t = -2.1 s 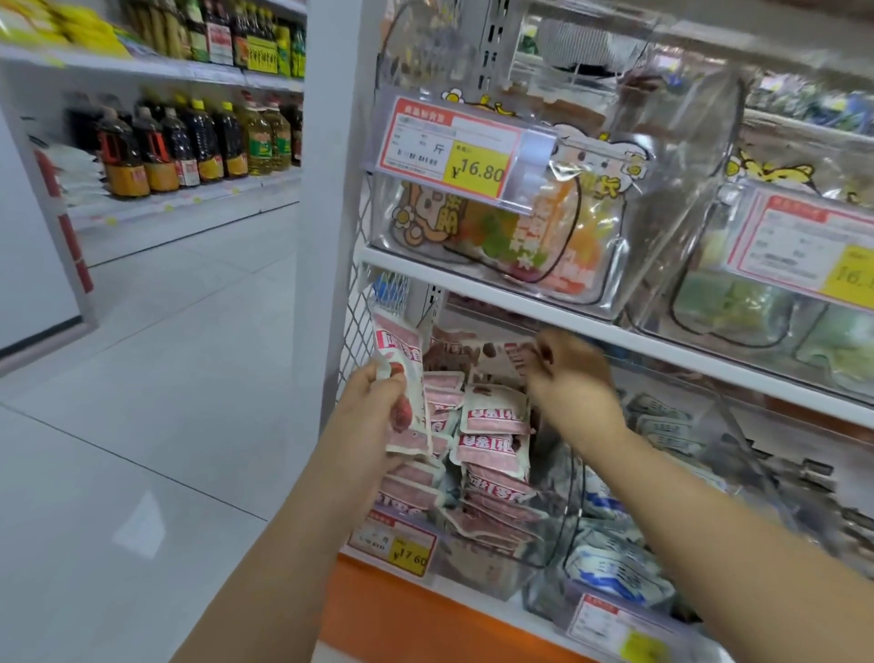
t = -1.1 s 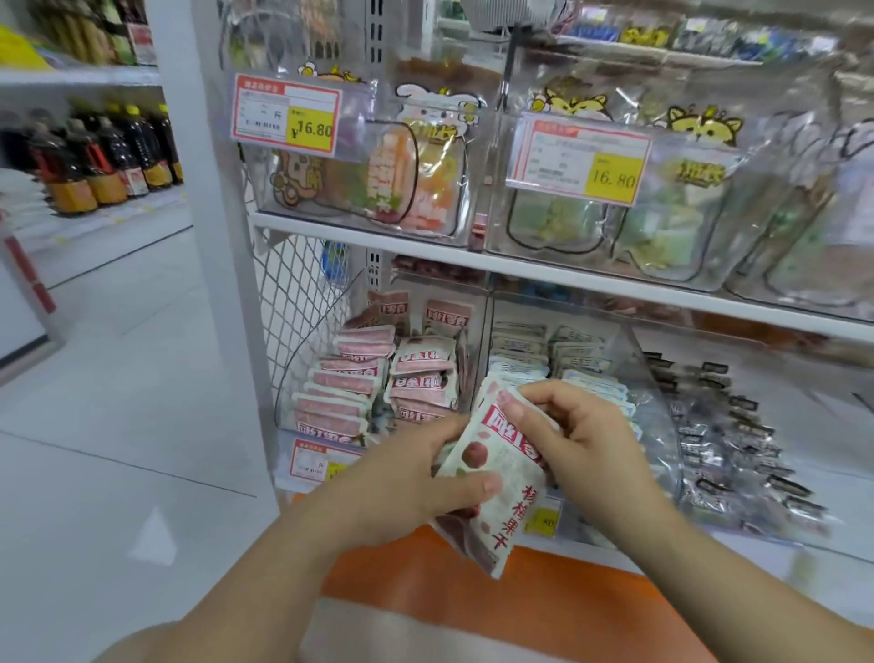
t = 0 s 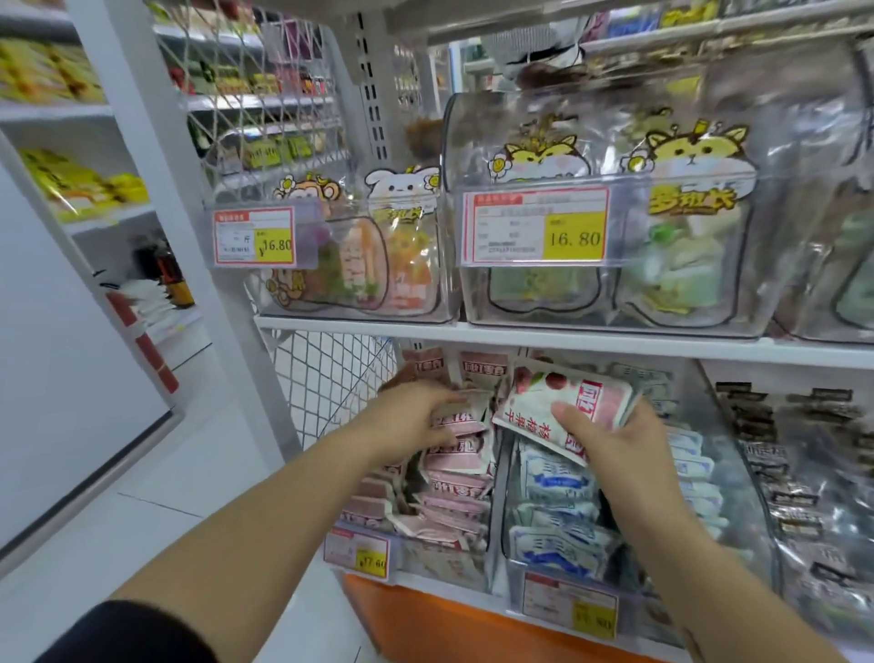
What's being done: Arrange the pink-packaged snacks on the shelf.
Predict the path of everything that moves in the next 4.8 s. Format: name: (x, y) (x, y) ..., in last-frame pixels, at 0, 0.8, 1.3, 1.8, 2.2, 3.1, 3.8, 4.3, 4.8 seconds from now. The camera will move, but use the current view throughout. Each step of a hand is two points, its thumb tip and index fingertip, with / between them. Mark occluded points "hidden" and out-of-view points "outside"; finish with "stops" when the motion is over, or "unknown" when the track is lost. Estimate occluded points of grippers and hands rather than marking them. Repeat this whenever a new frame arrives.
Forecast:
left hand: (456, 437)/(466, 391) (389, 358)/(389, 358) (479, 466)/(485, 395) (481, 413)/(499, 390) (488, 432)/(502, 405) (461, 389)/(465, 383) (464, 481)/(482, 441) (470, 479)/(479, 451) (467, 395)/(462, 397)
right hand: (555, 399)/(578, 390) (552, 378)/(575, 383) (551, 385)/(573, 382) (550, 384)/(570, 378) (554, 384)/(573, 380) (565, 387)/(583, 380) (554, 396)/(568, 385) (551, 397)/(564, 386) (546, 399)/(556, 391)

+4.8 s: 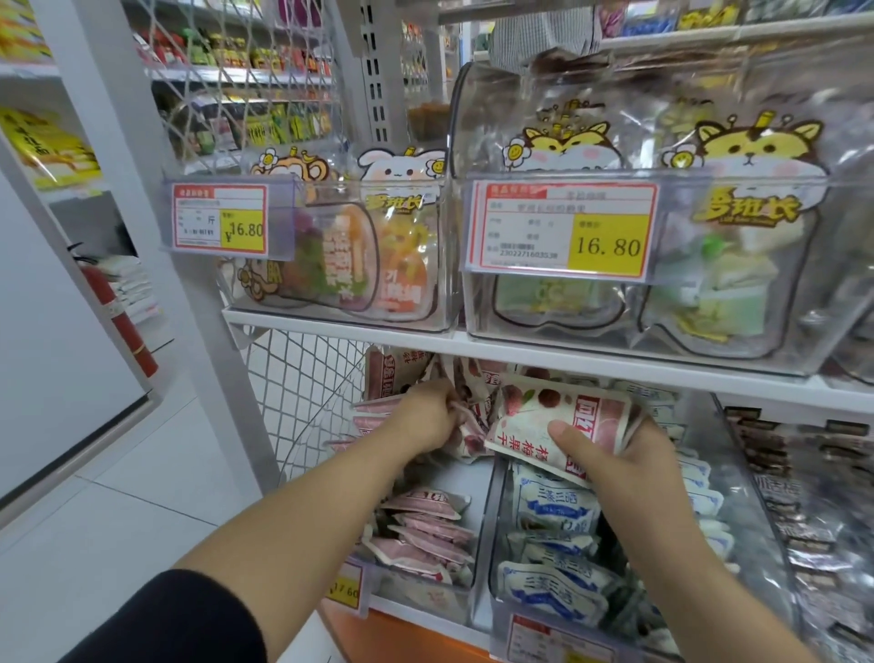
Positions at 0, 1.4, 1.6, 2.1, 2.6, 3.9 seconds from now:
bunch of pink snack packets: (557, 427) (463, 465) (460, 467) (468, 481) (449, 500) (449, 500)
left hand: (458, 405)/(453, 407) (425, 495)/(445, 484) (415, 492)/(415, 487) (445, 471)/(449, 480) (406, 470)/(425, 448) (391, 397)/(403, 389)
right hand: (548, 422)/(559, 412) (465, 432)/(475, 419) (465, 434)/(470, 426) (480, 421)/(481, 439) (458, 420)/(457, 422) (429, 410)/(421, 410)

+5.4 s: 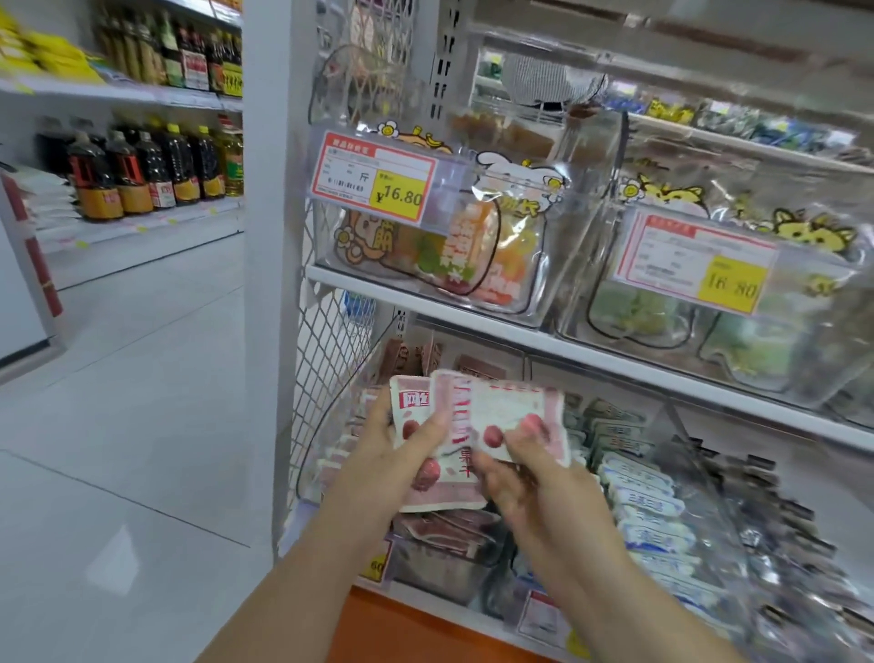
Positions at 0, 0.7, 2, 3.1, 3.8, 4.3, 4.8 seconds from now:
pink dried bayberry packet: (430, 444) (400, 419) (364, 403) (323, 373) (330, 366) (321, 361) (317, 353)
pink dried bayberry packet: (500, 417) (465, 441) hidden hidden hidden hidden hidden
pink dried bayberry packet: hidden hidden (475, 412) (370, 396) (379, 400) (375, 395) (373, 395)
pink dried bayberry packet: hidden hidden hidden (482, 423) (468, 398) (451, 425) (445, 424)
left hand: (455, 412)/(437, 383) (440, 414)/(419, 379) (349, 385)/(321, 328) (371, 381)/(364, 363) (382, 389)/(372, 365) (376, 384)/(368, 366) (374, 382)/(365, 359)
right hand: (502, 430)/(503, 420) (484, 438)/(503, 431) (491, 422)/(473, 410) (495, 400)/(471, 403) (495, 376)/(498, 383) (469, 411)/(456, 403) (445, 420)/(441, 405)

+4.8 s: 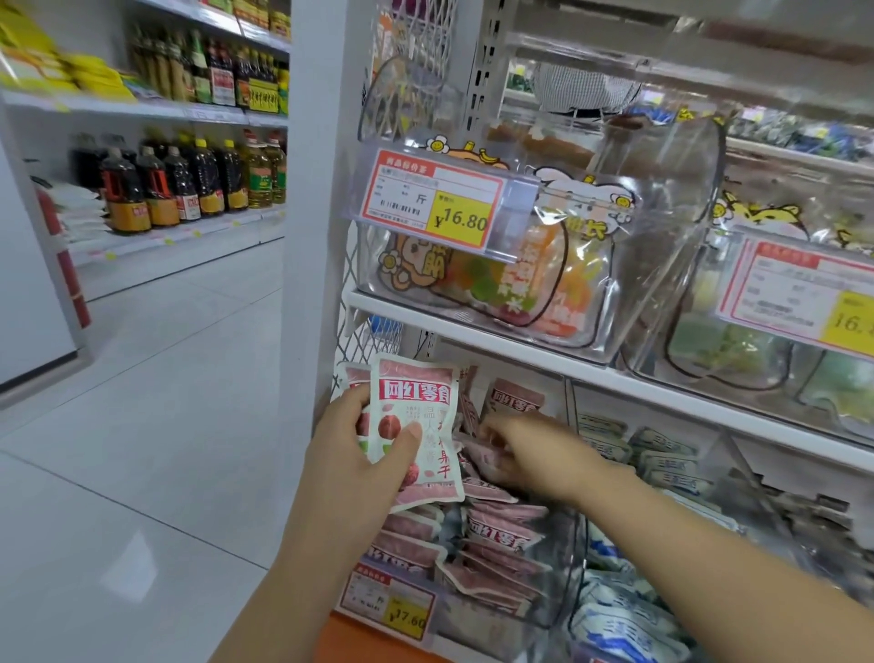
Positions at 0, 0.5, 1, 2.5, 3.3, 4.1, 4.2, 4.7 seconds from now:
pink dried bayberry packet: (485, 458) (493, 457) (501, 471) (490, 471) (501, 496) stops
right hand: (485, 454)/(480, 436) (520, 440)/(510, 451) (526, 455)/(510, 457) (488, 473)/(484, 442) (494, 467)/(506, 449) (488, 471)/(510, 454) (486, 470)/(510, 463) (500, 453)/(499, 424)

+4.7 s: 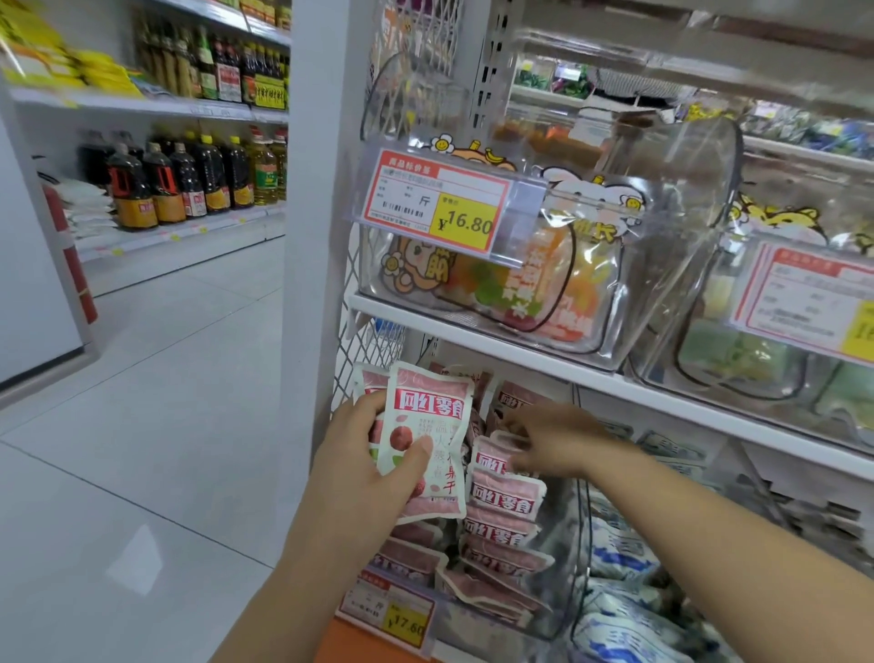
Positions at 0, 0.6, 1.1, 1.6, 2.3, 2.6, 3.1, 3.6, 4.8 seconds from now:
pink dried bayberry packet: (373, 388) (467, 428) (398, 440) (407, 451) (442, 458) (542, 538) (646, 467) (675, 459) (697, 520)
pink dried bayberry packet: (427, 442) (506, 495) (502, 478) (493, 472) (501, 463) (503, 471) (507, 486) stops
left hand: (424, 434)/(418, 401) (517, 498)/(507, 448) (414, 428)/(410, 400) (419, 440)/(418, 408) (451, 458)/(411, 364) (550, 564)/(559, 484) (497, 452)/(502, 420) (484, 389)/(464, 371) (687, 491)/(732, 471)
right hand: (504, 457)/(503, 426) (517, 511)/(517, 460) (507, 481)/(502, 449) (518, 490)/(507, 499) (518, 473)/(497, 442) (554, 572)/(542, 487) (634, 480)/(646, 482) (661, 444)/(678, 461) (680, 493)/(651, 474)

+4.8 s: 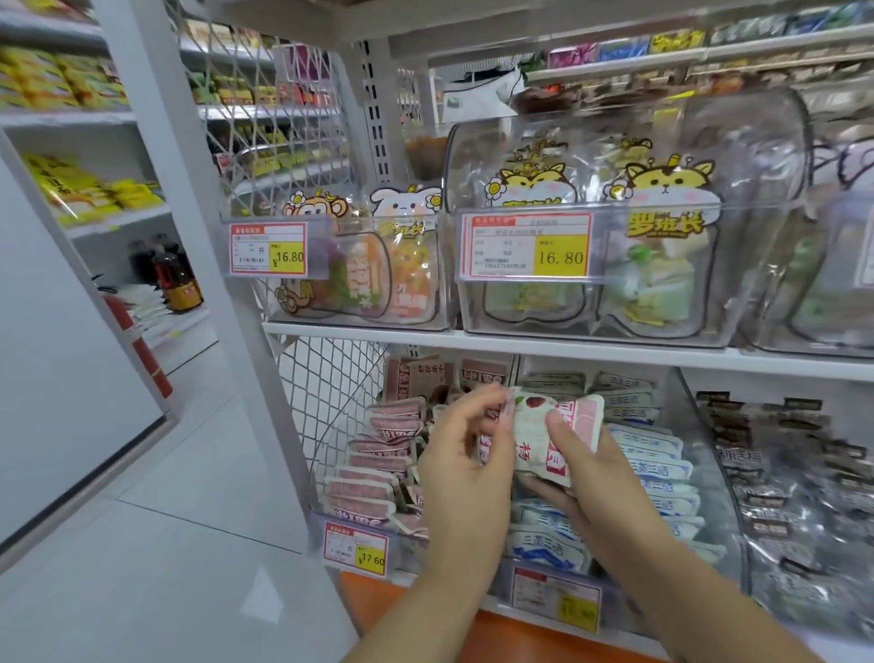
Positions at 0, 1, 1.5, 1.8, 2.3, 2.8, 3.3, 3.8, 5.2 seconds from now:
pink dried bayberry packet: (567, 431) (557, 424) (528, 439) (553, 427) (556, 407) (553, 408) (520, 413) (444, 365) hidden
pink dried bayberry packet: (417, 379) (417, 379) (417, 379) (417, 379) (427, 375) (433, 376) (338, 403) (297, 387) (309, 380)
left hand: (514, 405)/(521, 381) (433, 423)/(445, 402) (441, 524)/(442, 496) (408, 431)/(419, 416) (418, 386)/(405, 359) (430, 385)/(413, 375) (337, 405)/(330, 383) (310, 396)/(305, 370) (334, 389)/(316, 359)
right hand: (541, 412)/(535, 404) (540, 424)/(547, 417) (518, 445)/(530, 419) (543, 428)/(557, 411) (542, 390)/(565, 396) (545, 405)/(552, 410) (507, 419)/(532, 403) (425, 384)/(435, 363) (440, 395)/(434, 383)

